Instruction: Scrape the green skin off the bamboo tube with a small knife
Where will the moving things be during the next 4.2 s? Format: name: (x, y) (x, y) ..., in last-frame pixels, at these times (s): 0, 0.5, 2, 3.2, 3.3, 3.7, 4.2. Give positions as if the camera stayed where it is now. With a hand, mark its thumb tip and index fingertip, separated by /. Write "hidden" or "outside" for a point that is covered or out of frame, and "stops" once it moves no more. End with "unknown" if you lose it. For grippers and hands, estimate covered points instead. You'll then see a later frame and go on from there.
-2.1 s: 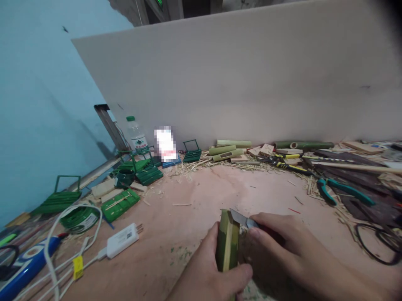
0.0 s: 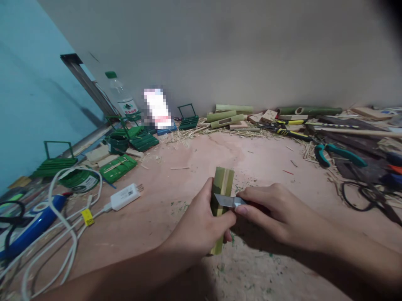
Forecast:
green bamboo tube: (220, 209) (229, 224) (220, 208) (223, 207) stops
small red-handled knife: (239, 202) (254, 169) (249, 179) (238, 201) stops
left hand: (238, 214)/(230, 199) (247, 221)/(238, 199) (248, 210)/(232, 189) (243, 212)/(233, 196) (244, 211)/(233, 196) (244, 211)/(234, 197) (240, 211)/(233, 195)
right hand: (235, 206)/(247, 220) (247, 171)/(256, 190) (245, 181)/(254, 198) (235, 206)/(247, 219) stops

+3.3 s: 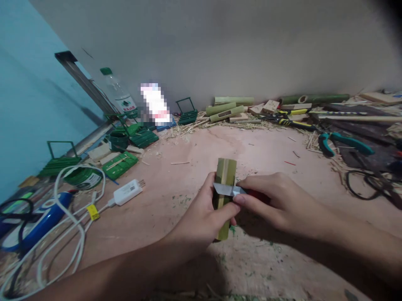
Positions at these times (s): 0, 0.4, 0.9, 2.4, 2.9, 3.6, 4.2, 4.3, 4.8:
green bamboo tube: (223, 199) (223, 199) (224, 199) (220, 196) (220, 196) (222, 196) (227, 201) (225, 196) (222, 190)
small red-handled knife: (238, 192) (237, 193) (238, 191) (238, 191) (237, 188) (239, 188) (252, 160) (258, 152) (251, 164)
left hand: (244, 202)/(233, 188) (244, 202)/(233, 189) (240, 202)/(233, 187) (237, 198)/(229, 179) (237, 200)/(228, 184) (239, 198)/(229, 182) (245, 206)/(237, 185) (244, 203)/(236, 181) (240, 191)/(235, 177)
right hand: (235, 197)/(248, 209) (234, 197)/(248, 211) (234, 194)/(249, 208) (235, 195)/(249, 209) (237, 191)/(247, 204) (236, 193)/(249, 206) (248, 160)/(256, 178) (253, 152)/(258, 171) (246, 168)/(253, 185)

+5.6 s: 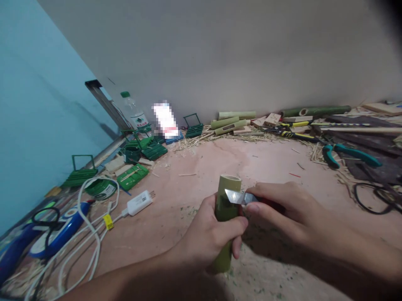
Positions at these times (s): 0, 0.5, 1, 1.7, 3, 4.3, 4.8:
green bamboo tube: (225, 222) (227, 228) (225, 226) (228, 233) (222, 222) stops
small red-handled knife: (249, 199) (257, 176) (250, 196) (259, 168) (254, 181) (249, 194) (249, 194)
left hand: (250, 219)/(243, 216) (253, 230)/(242, 216) (252, 221)/(240, 217) (255, 234)/(241, 220) (244, 216)/(233, 209) (245, 217)/(237, 212) (246, 221)/(237, 218)
right hand: (246, 207)/(250, 218) (253, 179)/(260, 195) (246, 200)/(249, 214) (255, 169)/(261, 185) (250, 184)/(263, 199) (246, 198)/(250, 211) (247, 198)/(249, 210)

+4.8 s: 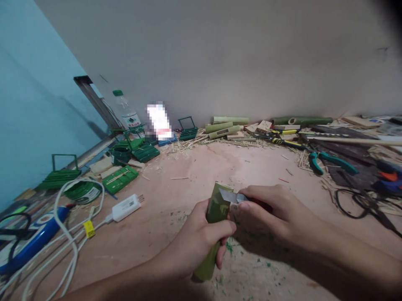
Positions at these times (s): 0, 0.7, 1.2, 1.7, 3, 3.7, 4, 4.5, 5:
green bamboo tube: (214, 230) (211, 223) (211, 229) (214, 236) (217, 237) (215, 246) (213, 244) (213, 248) (218, 249)
small red-handled knife: (241, 199) (256, 168) (244, 206) (244, 200) (249, 187) (249, 216) (246, 204) (250, 203) (250, 213)
left hand: (238, 226)/(229, 224) (235, 217)/(224, 208) (236, 220)/(226, 223) (237, 234)/(232, 227) (237, 254)/(234, 240) (226, 254)/(237, 252) (219, 240)/(233, 236) (217, 242)/(236, 237) (217, 246)/(244, 246)
right hand: (239, 203)/(240, 216) (251, 168)/(258, 185) (236, 215)/(241, 223) (238, 211)/(240, 218) (245, 191)/(254, 208) (247, 230)/(247, 231) (243, 212)/(245, 221) (246, 211)/(242, 222) (246, 224)/(243, 229)

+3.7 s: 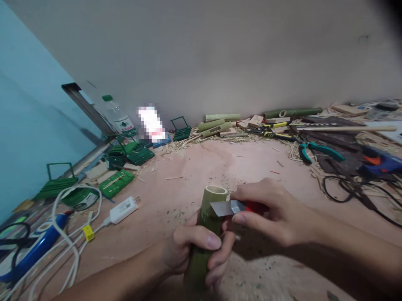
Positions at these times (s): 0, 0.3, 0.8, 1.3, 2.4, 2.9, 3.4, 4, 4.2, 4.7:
green bamboo tube: (205, 237) (203, 236) (203, 239) (207, 240) (204, 244) (201, 238) (212, 228) (211, 212) stops
small red-handled knife: (237, 207) (234, 197) (237, 196) (237, 205) (244, 197) (237, 197) (240, 173) (239, 175) (234, 183) (232, 204)
left hand: (214, 244)/(226, 241) (209, 232)/(222, 228) (206, 234)/(224, 228) (206, 237)/(230, 235) (207, 250)/(232, 237) (208, 240)/(221, 235) (233, 221)/(225, 215) (229, 202)/(220, 191) (229, 201)/(219, 189) (233, 216)/(220, 195)
right hand: (233, 220)/(236, 222) (230, 205)/(235, 213) (232, 204)/(231, 214) (232, 215)/(232, 220) (241, 204)/(242, 213) (233, 196)/(239, 211) (236, 178)/(247, 193) (234, 178)/(240, 193) (232, 186)/(225, 181) (228, 207)/(220, 166)

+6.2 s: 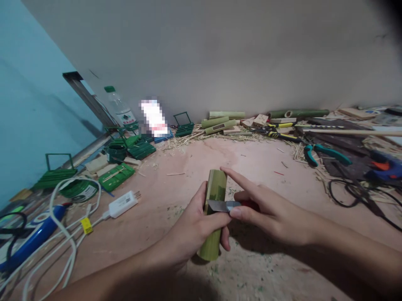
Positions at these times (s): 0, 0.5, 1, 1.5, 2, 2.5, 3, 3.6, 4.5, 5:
green bamboo tube: (214, 214) (212, 215) (213, 215) (219, 223) (211, 212) (212, 214) (212, 216) (210, 210) (215, 218) (212, 213)
small red-handled knife: (233, 207) (231, 206) (232, 206) (237, 188) (233, 205) (231, 206) (232, 199) (236, 187) (237, 181) (231, 201)
left hand: (237, 216)/(227, 188) (235, 214)/(225, 192) (234, 214)/(226, 195) (241, 218)/(231, 197) (231, 218)/(224, 191) (231, 219)/(222, 190) (235, 219)/(225, 195) (234, 208)/(222, 191) (240, 217)/(227, 196) (237, 211)/(222, 196)
right hand: (231, 209)/(219, 170) (229, 208)/(219, 170) (229, 209)/(218, 171) (235, 191)/(221, 175) (229, 208)/(221, 170) (228, 208)/(218, 173) (230, 201)/(219, 179) (232, 190)/(226, 187) (232, 185)/(242, 200) (226, 206)/(234, 217)

